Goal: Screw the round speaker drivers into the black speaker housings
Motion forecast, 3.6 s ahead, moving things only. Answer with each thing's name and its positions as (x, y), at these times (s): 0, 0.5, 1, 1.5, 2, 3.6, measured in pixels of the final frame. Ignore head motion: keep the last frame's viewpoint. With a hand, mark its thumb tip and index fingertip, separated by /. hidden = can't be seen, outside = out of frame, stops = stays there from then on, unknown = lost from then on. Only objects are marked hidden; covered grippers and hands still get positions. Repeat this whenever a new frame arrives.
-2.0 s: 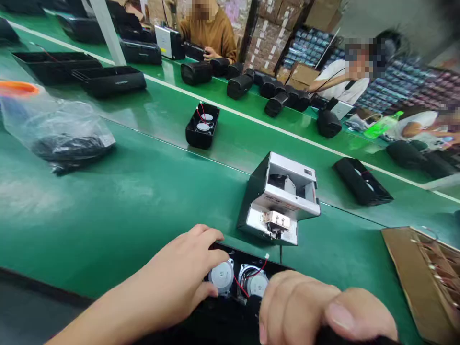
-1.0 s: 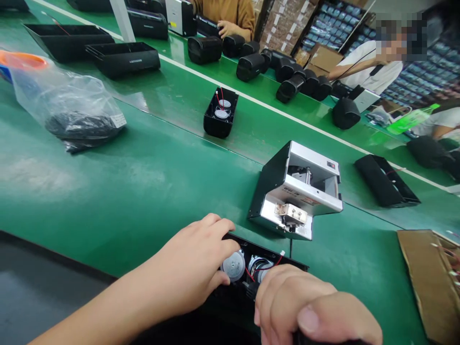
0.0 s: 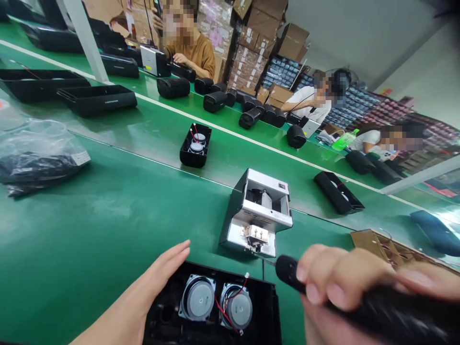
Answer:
black electric screwdriver: (281, 293) (329, 222) (266, 264) (247, 255) (244, 251) (227, 251)
black speaker housing: (214, 309) (227, 306) (221, 311) (219, 311) (220, 314) (222, 310)
left hand: outside/(180, 254) outside/(191, 256) outside/(196, 253) stops

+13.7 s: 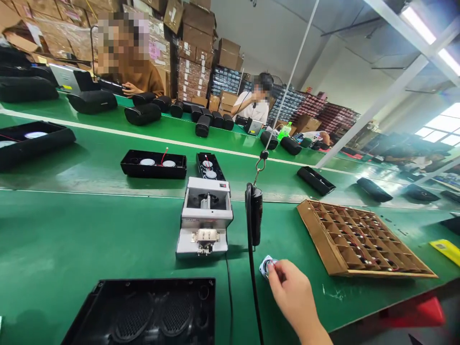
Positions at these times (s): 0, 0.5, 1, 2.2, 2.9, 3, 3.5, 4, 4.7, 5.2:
black electric screwdriver: (254, 215) (254, 215) (254, 215) (254, 215) (254, 215) (254, 215) (254, 215) (255, 216) (281, 240) (235, 234)
round silver speaker driver: hidden hidden (117, 331) (130, 314) (131, 309) (131, 308) (132, 314) (132, 319) (133, 319) (122, 329)
round silver speaker driver: (268, 268) (277, 273) (199, 333) (187, 318) (182, 319) stops
right hand: (269, 262)/(271, 276) (278, 281)/(271, 264) outside/(186, 317) (189, 339)/(177, 310) outside/(180, 310) outside/(181, 312) (179, 339)/(174, 303) (250, 223)/(257, 206) (309, 243)/(293, 205) (310, 215)/(261, 190)

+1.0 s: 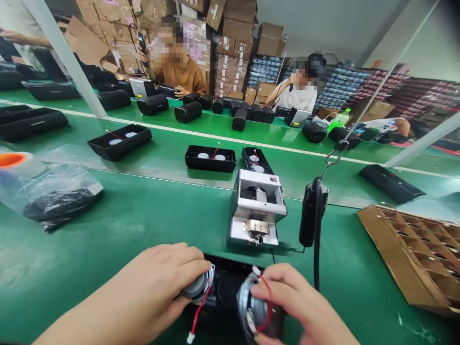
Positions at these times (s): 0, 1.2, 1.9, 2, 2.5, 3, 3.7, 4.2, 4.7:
black electric screwdriver: (313, 213) (313, 213) (313, 213) (313, 213) (313, 213) (314, 210) (370, 238) (374, 214) (294, 205)
round silver speaker driver: (197, 282) (200, 273) (202, 269) (203, 268) (202, 273) (201, 277) (202, 278) (196, 282) (196, 282)
round silver speaker driver: (254, 307) (236, 291) (232, 291) stops
left hand: (183, 290)/(212, 278) (192, 282)/(208, 280) (198, 271)/(210, 276) (197, 271)/(210, 276) (195, 273)/(210, 276) (187, 279)/(207, 277) (186, 285)/(207, 281) (181, 316)/(202, 248) (206, 301)/(217, 266)
right hand: (265, 322)/(247, 289) (241, 309)/(229, 282) (234, 316)/(232, 283) (232, 314)/(233, 285) (234, 306)/(229, 275) (305, 218)/(312, 201) (414, 249)/(376, 203) outside/(359, 178) (337, 248)/(265, 190)

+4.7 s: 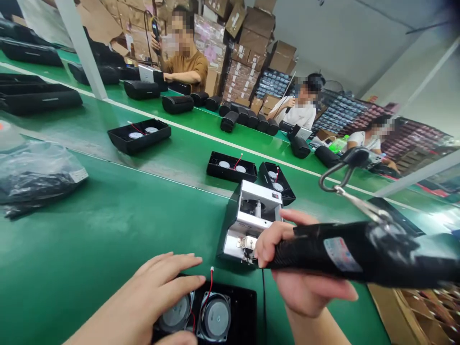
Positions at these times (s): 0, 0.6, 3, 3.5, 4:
black electric screwdriver: (331, 252) (325, 303) (346, 301) (311, 227) outside
black speaker housing: (200, 314) (197, 324) (195, 327) (197, 322) (196, 327)
left hand: (187, 327)/(206, 285) (208, 335)/(222, 311) (208, 338)/(219, 315) (215, 344)/(219, 316) (216, 340)/(220, 314)
right hand: (369, 308)/(277, 214) (312, 281)/(289, 276) (394, 312)/(350, 256) (359, 256)/(284, 203) outside

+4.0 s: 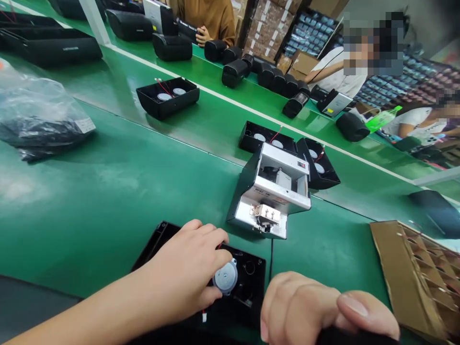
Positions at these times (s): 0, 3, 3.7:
black electric screwdriver: (345, 337) (343, 281) (276, 251)
left hand: (219, 289)/(224, 270) (167, 296)/(173, 223) (171, 313)/(178, 225)
right hand: (339, 331)/outside (398, 273)/(348, 221) (322, 269)/(255, 208)

